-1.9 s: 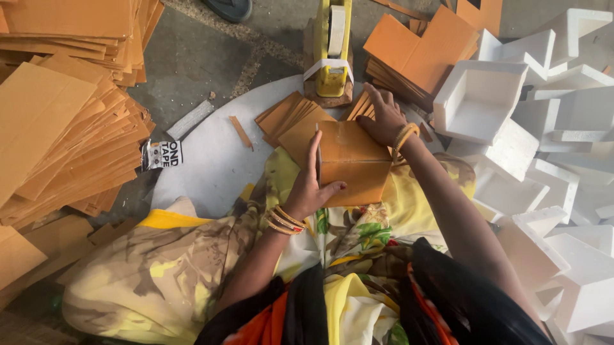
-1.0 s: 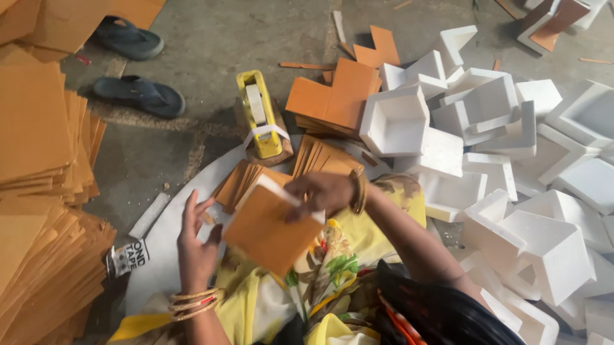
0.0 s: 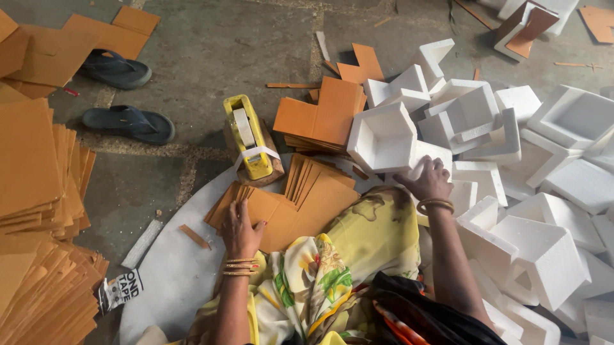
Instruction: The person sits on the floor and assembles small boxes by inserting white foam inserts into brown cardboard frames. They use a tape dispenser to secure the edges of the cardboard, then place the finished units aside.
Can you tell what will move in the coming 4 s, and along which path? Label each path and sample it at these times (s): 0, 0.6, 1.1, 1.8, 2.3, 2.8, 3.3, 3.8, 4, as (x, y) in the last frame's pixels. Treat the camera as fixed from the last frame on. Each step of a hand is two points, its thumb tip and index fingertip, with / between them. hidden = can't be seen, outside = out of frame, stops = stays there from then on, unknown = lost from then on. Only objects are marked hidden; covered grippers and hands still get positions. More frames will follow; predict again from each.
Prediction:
white foam corner insert: (427, 163) (425, 161) (422, 162) (415, 162) (312, 187) (295, 221) (280, 224) stops
L-shaped brown cardboard piece: (302, 211) (297, 216) (291, 217) (286, 213) (270, 214) (273, 199) (295, 180) (296, 179) (283, 193)
left hand: (264, 222)/(244, 199) (264, 220)/(244, 206) (254, 221)/(244, 215) (234, 221)/(226, 220) (224, 218)/(217, 221) (245, 216)/(241, 215) (275, 232)/(254, 208) (270, 234)/(249, 210) (272, 233)/(249, 208)
right hand: (396, 177)/(427, 158) (411, 177)/(426, 151) (429, 158)/(458, 148) (435, 155)/(437, 156) (327, 199)/(340, 181) (283, 233)/(286, 211) (311, 224)/(303, 211) (315, 178)/(319, 157) (302, 211)/(307, 184)

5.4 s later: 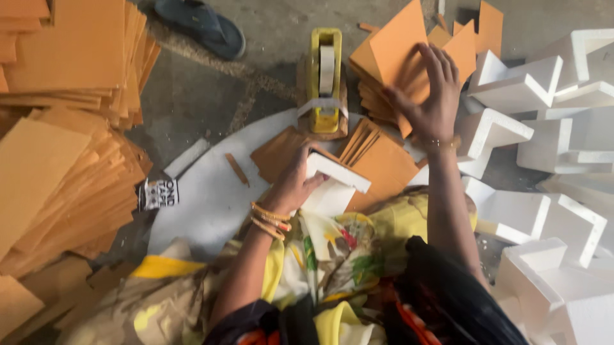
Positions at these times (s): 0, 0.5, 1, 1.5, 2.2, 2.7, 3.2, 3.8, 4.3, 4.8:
white foam corner insert: (332, 182) (321, 140) (315, 145) (314, 146) (304, 143) (308, 142) (309, 143) (308, 142) (316, 139) (317, 141)
L-shaped orange cardboard piece: (413, 59) (338, 171) (338, 166) (335, 166) (322, 163) (321, 171) (319, 174) (322, 172) (325, 170) (328, 171)
left hand: (328, 175)/(317, 144) (316, 146)/(301, 126) (318, 146)/(301, 130) (311, 146)/(297, 127) (308, 148)/(284, 127) (310, 148)/(288, 129) (311, 149)/(290, 130) (310, 149)/(290, 130) (316, 145)/(293, 128) (316, 150)/(294, 130)
right hand: (383, 94)/(416, 50) (313, 206)/(325, 168) (313, 201)/(318, 166) (318, 200)/(313, 169) (299, 181)/(300, 163) (342, 150)/(359, 120) (319, 157)/(353, 113) (338, 92)/(332, 98) (333, 159)/(332, 161) (330, 153)/(354, 151)

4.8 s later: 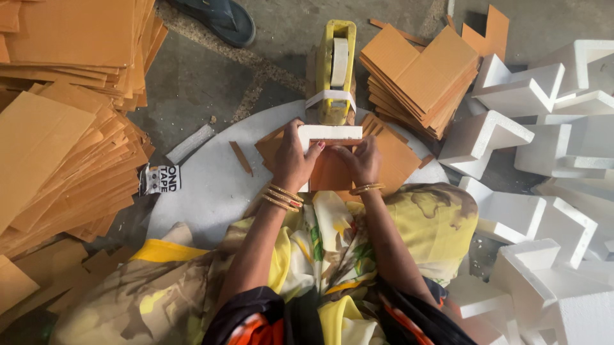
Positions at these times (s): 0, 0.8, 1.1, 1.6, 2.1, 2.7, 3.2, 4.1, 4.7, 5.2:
white foam corner insert: (322, 135) (320, 140) (319, 152) (322, 182) (323, 141) (330, 140) stops
L-shaped brown cardboard piece: hidden hidden hidden (326, 157) (304, 135) hidden hidden hidden hidden hidden
L-shaped orange cardboard piece: (332, 165) (334, 168) (330, 177) (331, 196) (325, 173) (325, 174) (325, 173) (328, 169) stops
left hand: (322, 143)/(301, 123) (323, 146)/(303, 127) (321, 160)/(301, 136) (316, 187)/(298, 161) (296, 169)/(277, 148) (329, 149)/(315, 114) (326, 147)/(313, 125) (324, 140)/(319, 123) (319, 143)/(320, 121) (321, 146)/(316, 118)
right hand: (333, 147)/(357, 147) (339, 115)/(351, 84) (338, 130)/(351, 93) (337, 146)/(355, 105) (355, 164)/(356, 154) (336, 157)/(347, 137) (347, 90)/(344, 96) (334, 141)/(342, 146) (351, 117)/(358, 89) (333, 111)/(346, 83)

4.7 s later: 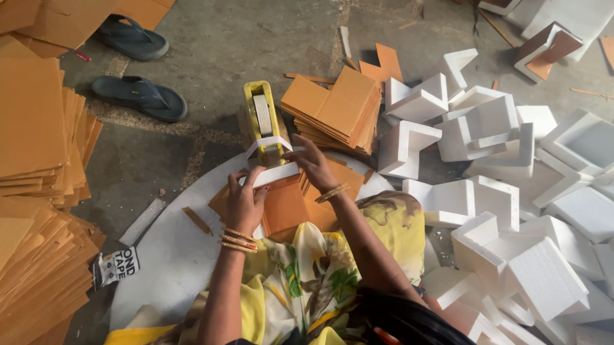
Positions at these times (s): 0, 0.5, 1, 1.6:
white foam corner insert: (274, 175) (274, 179) (275, 179) (289, 217)
L-shaped orange cardboard piece: (284, 204) (285, 207) (288, 207) (295, 232)
left hand: (267, 188)/(262, 168) (269, 190)/(257, 166) (272, 188)/(264, 171) (276, 225)/(274, 204)
right hand: (289, 158)/(288, 133) (272, 156)/(277, 130) (277, 158)/(280, 127) (289, 185)/(283, 155)

